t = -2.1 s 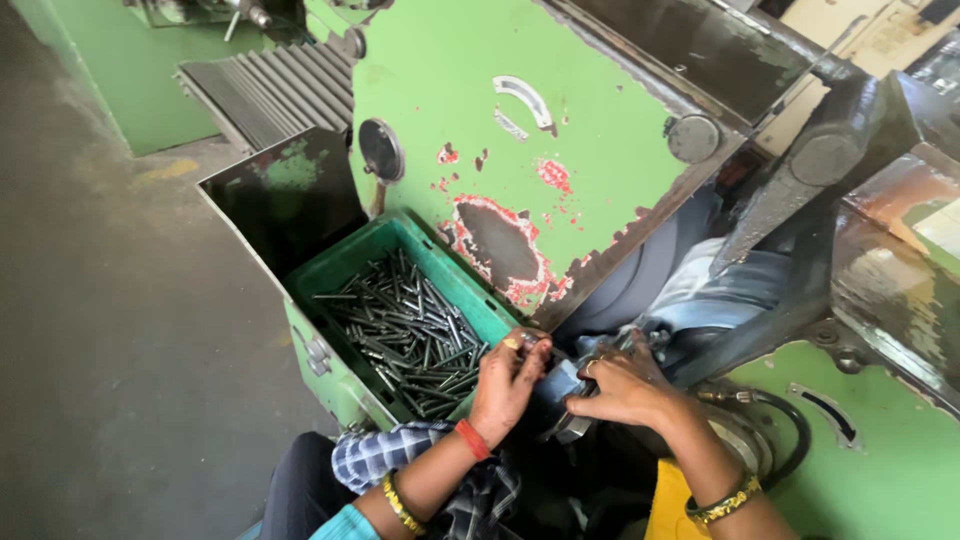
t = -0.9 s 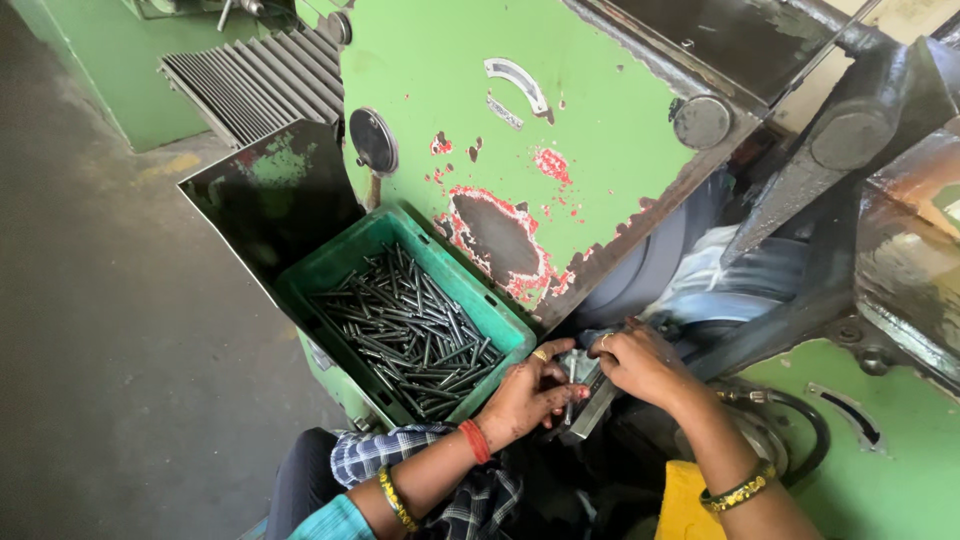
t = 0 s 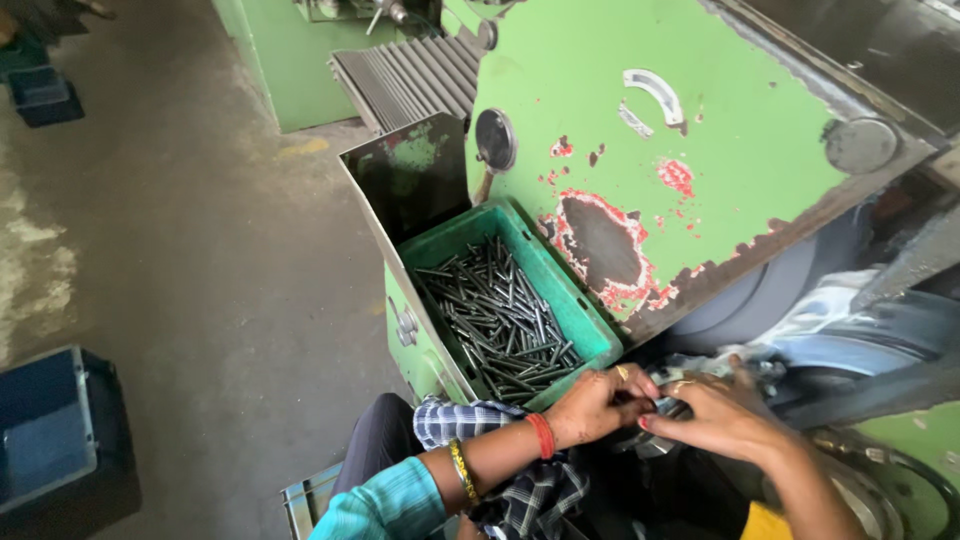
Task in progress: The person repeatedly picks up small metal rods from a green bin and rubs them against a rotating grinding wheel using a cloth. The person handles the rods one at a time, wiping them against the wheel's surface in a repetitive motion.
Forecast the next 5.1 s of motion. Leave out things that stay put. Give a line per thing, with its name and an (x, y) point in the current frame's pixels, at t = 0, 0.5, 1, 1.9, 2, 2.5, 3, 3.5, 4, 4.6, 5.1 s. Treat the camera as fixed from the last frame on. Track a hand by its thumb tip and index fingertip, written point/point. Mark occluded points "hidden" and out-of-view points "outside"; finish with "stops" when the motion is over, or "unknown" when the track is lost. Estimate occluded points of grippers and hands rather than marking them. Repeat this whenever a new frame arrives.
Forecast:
small metal rod: hidden hidden (605, 333) (668, 416) (670, 415) hidden hidden hidden hidden hidden hidden
small metal rod: hidden hidden hidden hidden hidden hidden hidden hidden hidden (550, 365) (644, 388)
left hand: (643, 407)/(648, 394) (545, 343)/(545, 343) (599, 357)/(597, 334) (644, 440)/(656, 420) (642, 435)/(662, 422) (599, 377)/(629, 355) (524, 274)/(502, 243) (529, 307)/(505, 277) (548, 379)/(544, 346) (562, 343)/(566, 326) (621, 372)/(616, 359)
right hand: (654, 424)/(658, 390) (662, 407)/(669, 391) (669, 396)/(666, 388) (688, 390)/(675, 384) (682, 392)/(674, 378) (660, 423)/(667, 391) (664, 412)/(672, 385) (663, 414)/(666, 385) (662, 405)/(664, 379) (670, 397)/(670, 382) (681, 391)/(672, 383)

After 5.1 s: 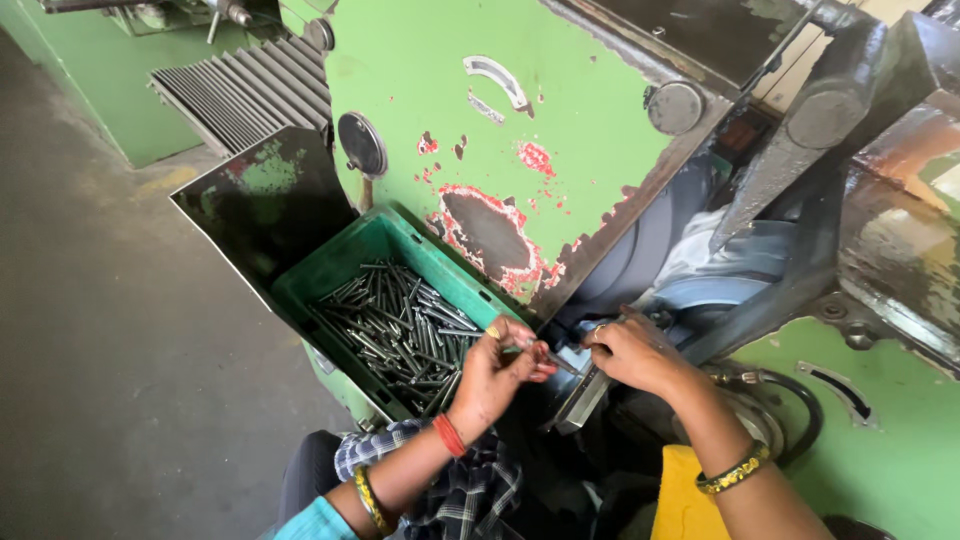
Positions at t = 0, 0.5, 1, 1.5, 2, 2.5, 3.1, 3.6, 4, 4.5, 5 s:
small metal rod: (561, 361) (583, 380) hidden hidden hidden hidden hidden hidden hidden hidden hidden
small metal rod: hidden hidden hidden hidden (452, 389) (567, 369) hidden hidden hidden hidden hidden
small metal rod: hidden hidden hidden hidden hidden hidden hidden hidden hidden (481, 333) (571, 373)
left hand: (537, 351)/(530, 340) (566, 404)/(576, 382) (558, 391)/(589, 361) (440, 361)/(445, 360) (475, 361)/(475, 339) (551, 382)/(551, 364) (565, 393)/(583, 383) (466, 351)/(478, 341) (456, 350)/(463, 348) (487, 325)/(494, 306) (570, 351)/(567, 326)
right hand: (596, 353)/(588, 347) (599, 341)/(592, 337) (582, 390)/(586, 356) (586, 370)/(585, 342) (591, 353)/(584, 337) (596, 346)/(590, 337) (586, 385)/(574, 351) (584, 382)/(583, 353) (589, 372)/(589, 346) (592, 356)/(588, 344) (598, 344)/(593, 338)

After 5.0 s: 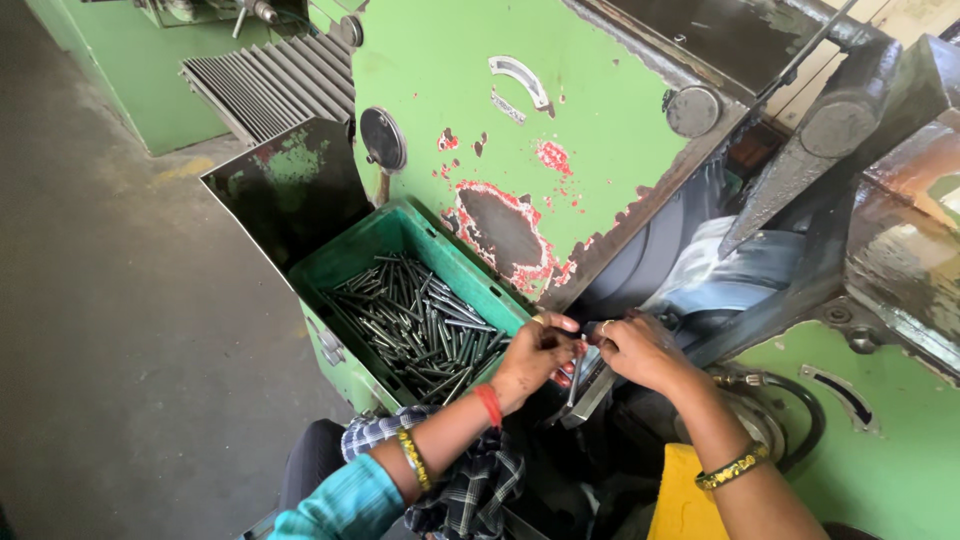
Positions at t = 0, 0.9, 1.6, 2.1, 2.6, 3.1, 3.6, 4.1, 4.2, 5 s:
small metal rod: hidden hidden hidden (573, 363) (593, 388) hidden hidden hidden hidden hidden
small metal rod: hidden hidden hidden hidden hidden hidden hidden (552, 377) (582, 386) hidden
left hand: (576, 352)/(574, 327) (487, 320)/(494, 311) (467, 331)/(471, 328) (544, 372)/(553, 356) (575, 408)/(590, 391) (525, 355)/(531, 339) (481, 348)/(475, 338) (553, 388)/(565, 366) (573, 398)/(581, 380) (555, 389)/(570, 361)
right hand: (603, 347)/(598, 340) (588, 381)/(593, 358) (597, 364)/(597, 354) (605, 355)/(599, 349) (609, 349)/(603, 338) (592, 381)/(592, 352) (594, 362)/(594, 352) (600, 355)/(595, 346) (603, 354)/(597, 345) (577, 405)/(589, 383)

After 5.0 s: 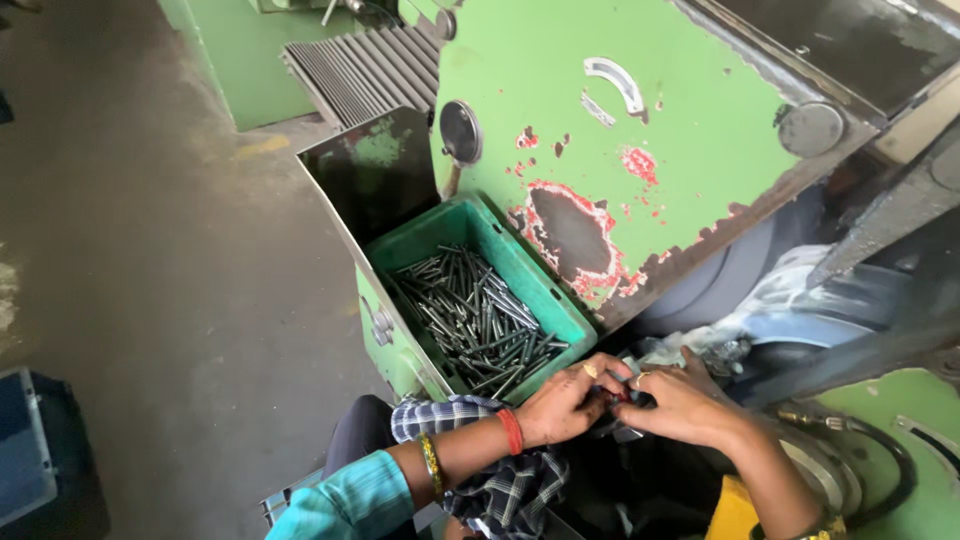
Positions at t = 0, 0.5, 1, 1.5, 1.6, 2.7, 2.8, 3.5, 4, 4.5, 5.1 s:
small metal rod: hidden hidden (516, 326) (627, 399) (639, 398) hidden hidden hidden hidden hidden hidden
left hand: (604, 400)/(623, 374) (504, 342)/(506, 341) (523, 342)/(519, 323) (605, 411)/(622, 393) (620, 413)/(635, 394) (545, 343)/(538, 332) (550, 331)/(544, 322) (615, 422)/(628, 402) (619, 426)/(646, 401) (510, 358)/(514, 349) (534, 353)/(546, 337)
right hand: (625, 420)/(639, 400) (645, 385)/(642, 364) (650, 375)/(645, 366) (658, 363)/(648, 361) (656, 360)/(649, 356) (646, 385)/(642, 365) (643, 382)/(640, 364) (658, 368)/(650, 359) (630, 421)/(632, 377) (644, 392)/(642, 362) (652, 380)/(649, 362)

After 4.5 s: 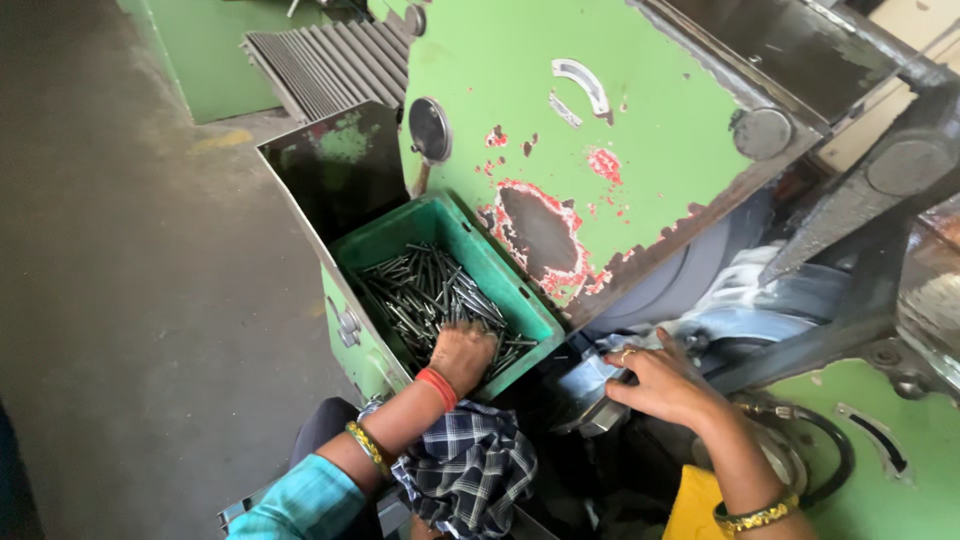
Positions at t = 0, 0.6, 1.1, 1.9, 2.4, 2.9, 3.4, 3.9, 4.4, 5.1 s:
small metal rod: hidden (516, 342) (589, 401) hidden hidden hidden hidden hidden hidden hidden
small metal rod: hidden hidden hidden hidden hidden (565, 366) (602, 392) hidden hidden hidden
left hand: (480, 357)/(483, 349) (504, 352)/(515, 336) (567, 409)/(582, 396) (542, 349)/(540, 335) (495, 348)/(490, 338) (564, 360)/(567, 357) (592, 411)/(599, 388) (569, 394)/(587, 359) (488, 328)/(489, 315) (462, 384)/(456, 369)
right hand: (610, 388)/(609, 359) (618, 376)/(614, 359) (623, 365)/(616, 354) (609, 394)/(607, 364) (614, 386)/(612, 359) (609, 375)/(608, 358) (616, 363)/(611, 352) (595, 399)/(599, 366) (584, 415)/(598, 387) (602, 388)/(607, 371)

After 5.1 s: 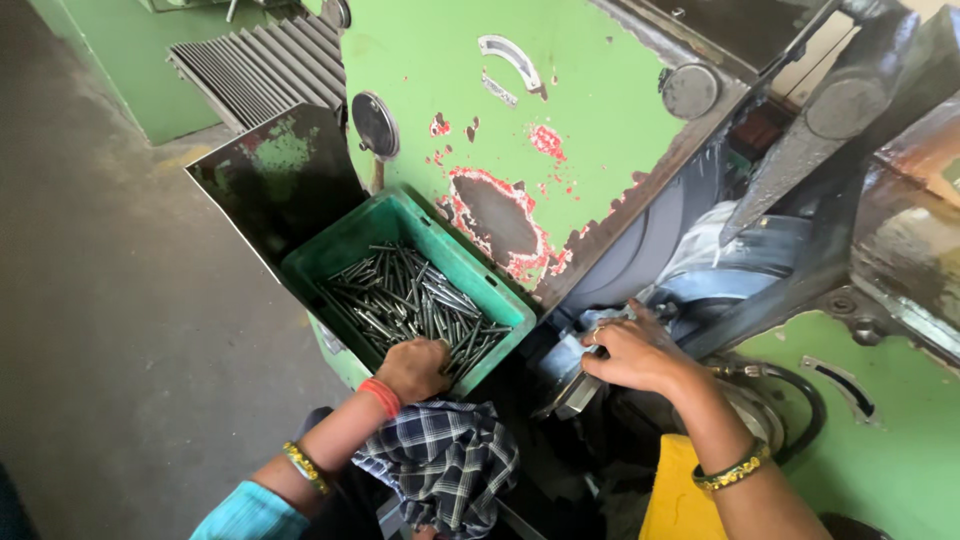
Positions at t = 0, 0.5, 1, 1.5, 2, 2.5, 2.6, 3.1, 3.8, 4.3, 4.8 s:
small metal rod: hidden (547, 366) (578, 373) hidden hidden hidden hidden hidden hidden hidden hidden
small metal rod: hidden hidden hidden hidden hidden (517, 334) (542, 344) (574, 377) (572, 378) hidden hidden
left hand: (448, 379)/(440, 364) (528, 387)/(544, 363) (558, 390)/(577, 373) (539, 359)/(569, 337) (423, 353)/(427, 347) (487, 333)/(498, 328) (508, 343)/(520, 336) (542, 392)/(558, 376) (551, 395)/(572, 360) (433, 359)/(437, 350) (439, 356)/(446, 345)
right hand: (584, 365)/(588, 347) (592, 350)/(593, 341) (598, 337)/(594, 334) (576, 380)/(582, 349) (585, 372)/(587, 345) (591, 352)/(591, 340) (595, 350)/(592, 341) (598, 343)/(593, 338) (577, 391)/(585, 354) (593, 365)/(593, 337) (594, 354)/(594, 338)

